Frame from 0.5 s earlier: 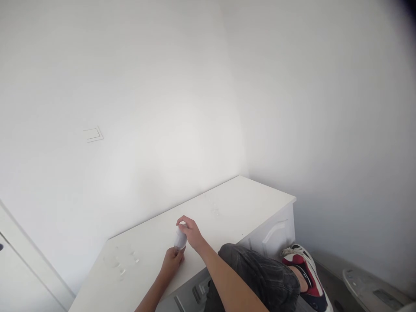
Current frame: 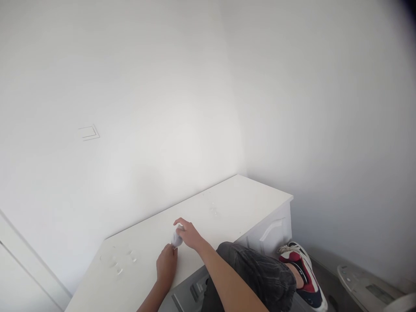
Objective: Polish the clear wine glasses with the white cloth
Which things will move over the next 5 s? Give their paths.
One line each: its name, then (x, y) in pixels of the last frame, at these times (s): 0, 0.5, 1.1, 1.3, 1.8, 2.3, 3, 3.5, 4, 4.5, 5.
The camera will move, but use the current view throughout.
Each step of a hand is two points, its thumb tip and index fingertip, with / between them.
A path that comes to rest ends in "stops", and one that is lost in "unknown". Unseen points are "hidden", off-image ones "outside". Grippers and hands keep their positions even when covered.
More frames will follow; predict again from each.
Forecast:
white cloth: (177, 237) (177, 235) (174, 238) (173, 239) (177, 237) (186, 222) (172, 236) (175, 241) (183, 248) (179, 245) (177, 243)
clear wine glass: (177, 241) (176, 241) (174, 243) (173, 242) (175, 243) (180, 234) (173, 242) (177, 248) (182, 251) (177, 250) (177, 247)
left hand: (175, 249)/(175, 255) (175, 249)/(175, 254) (179, 245)/(180, 251) (179, 245)/(178, 259) (180, 246)/(176, 264) (181, 245)/(177, 265) (181, 246)/(176, 263) (179, 256)/(176, 264) (182, 258)/(181, 262) unknown
right hand: (180, 230)/(175, 226) (178, 228)/(175, 227) (175, 231)/(171, 231) (174, 232)/(170, 233) (175, 231)/(174, 231) (195, 208)/(192, 208) (181, 219)/(182, 228) (179, 235)/(175, 235) (185, 248)/(175, 249) (185, 243)/(176, 245) (185, 240)/(174, 242)

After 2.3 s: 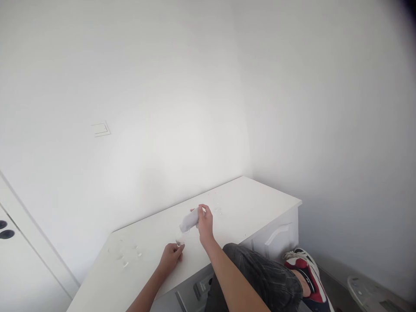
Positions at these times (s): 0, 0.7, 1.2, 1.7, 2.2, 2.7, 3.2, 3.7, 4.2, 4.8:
white cloth: (190, 220) (177, 233) (180, 238) (187, 246) (183, 242) (181, 241) (184, 222) (177, 228) (175, 234) (181, 222)
clear wine glass: (184, 232) (177, 239) (181, 245) (185, 248) (181, 247) (181, 244) (182, 234) (176, 235) (177, 238) (179, 231)
left hand: (184, 243)/(180, 262) (184, 243)/(179, 260) (182, 253)/(179, 262) (185, 256)/(184, 260) unknown
right hand: (200, 207)/(197, 207) (185, 217)/(187, 226) (183, 233)/(179, 232) (189, 246)/(179, 246) (189, 241)/(180, 243) (189, 238)/(179, 239) (188, 226)/(182, 217) (181, 228)/(178, 222) (179, 247)/(172, 230) (186, 224)/(182, 222)

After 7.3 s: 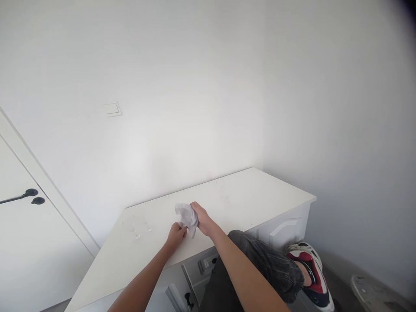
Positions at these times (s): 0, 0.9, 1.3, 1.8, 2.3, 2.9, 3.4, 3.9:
white cloth: (187, 217) (184, 226) (181, 227) (178, 228) (185, 223) (194, 208) (182, 210) (185, 210)
clear wine glass: (185, 220) (183, 229) (182, 231) (181, 230) (182, 225) (181, 220) (181, 217) (183, 217)
right hand: (192, 205)/(191, 210) (184, 213)/(178, 221) (181, 221)/(176, 226) (179, 223)/(175, 226) (184, 210)/(178, 214) (178, 223)/(170, 219) (181, 211)/(182, 205) (184, 212)/(189, 205)

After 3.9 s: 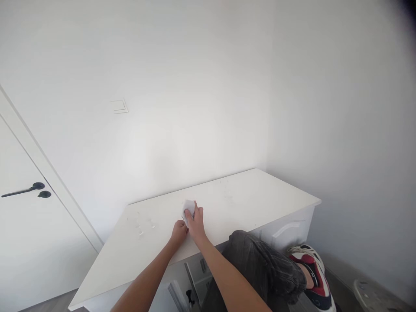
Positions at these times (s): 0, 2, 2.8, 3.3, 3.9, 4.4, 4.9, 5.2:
white cloth: (188, 209) (175, 221) (193, 212) (187, 224) (189, 230) (193, 214) (193, 222) (183, 220)
clear wine glass: (187, 216) (173, 222) (190, 218) (185, 224) (184, 223) (185, 223) (185, 222) (179, 222)
left hand: (190, 225)/(185, 232) (185, 216)/(185, 213) (192, 221)/(192, 219) (185, 216)/(187, 219) (180, 213)/(185, 222) (178, 213)/(184, 219) (177, 213)/(181, 218) (174, 213)/(179, 217)
right hand: (188, 211)/(193, 204) (176, 231)/(176, 211) (193, 210)/(193, 210) (193, 227)/(191, 223) (187, 229)/(190, 228) (198, 214)/(196, 212) (193, 209)/(192, 217) (184, 222)/(185, 223)

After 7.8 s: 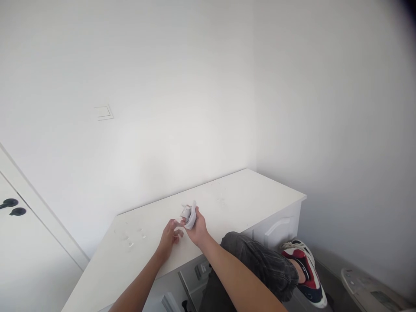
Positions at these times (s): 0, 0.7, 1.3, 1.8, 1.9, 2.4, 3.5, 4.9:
white cloth: (190, 215) (178, 221) (182, 220) (185, 215) (189, 212) (189, 216) (201, 211) hidden
clear wine glass: (183, 222) (177, 228) (180, 230) (181, 229) (183, 229) (180, 223) (203, 202) (209, 199)
left hand: (177, 222)/(181, 224) (188, 235)/(187, 230) (190, 235)/(189, 226) (190, 235)/(189, 227) (190, 235)/(188, 226) (188, 229)/(186, 228) (179, 222)/(186, 229) (184, 225)/(185, 233)
right hand: (197, 205)/(183, 211) (180, 220)/(180, 223) (181, 217)/(178, 214) (185, 214)/(182, 215) (188, 211)/(185, 213) (188, 217)/(187, 218) (203, 212)/(202, 213) (200, 221)/(202, 211)

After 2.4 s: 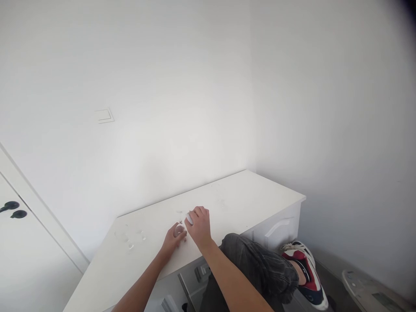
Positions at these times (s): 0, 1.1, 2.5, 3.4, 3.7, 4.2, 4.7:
white cloth: (189, 218) (201, 213) hidden (187, 228) (187, 223) (186, 225) (179, 226)
clear wine glass: (180, 225) (203, 204) (208, 201) hidden hidden hidden hidden
clear wine glass: (140, 231) (140, 231) (140, 231) (140, 231) (141, 234) (157, 225) (171, 227)
left hand: (187, 231)/(186, 231) (179, 224)/(186, 232) (184, 227)/(185, 236) (159, 233)/(156, 233) (140, 240)/(141, 237) (152, 229)/(154, 227) (170, 227)/(169, 223)
right hand: (187, 219)/(187, 220) (203, 214)/(202, 215) (200, 223)/(202, 213) (190, 230)/(191, 220) (191, 223)/(188, 222) (187, 223)/(185, 216) (178, 225)/(178, 224)

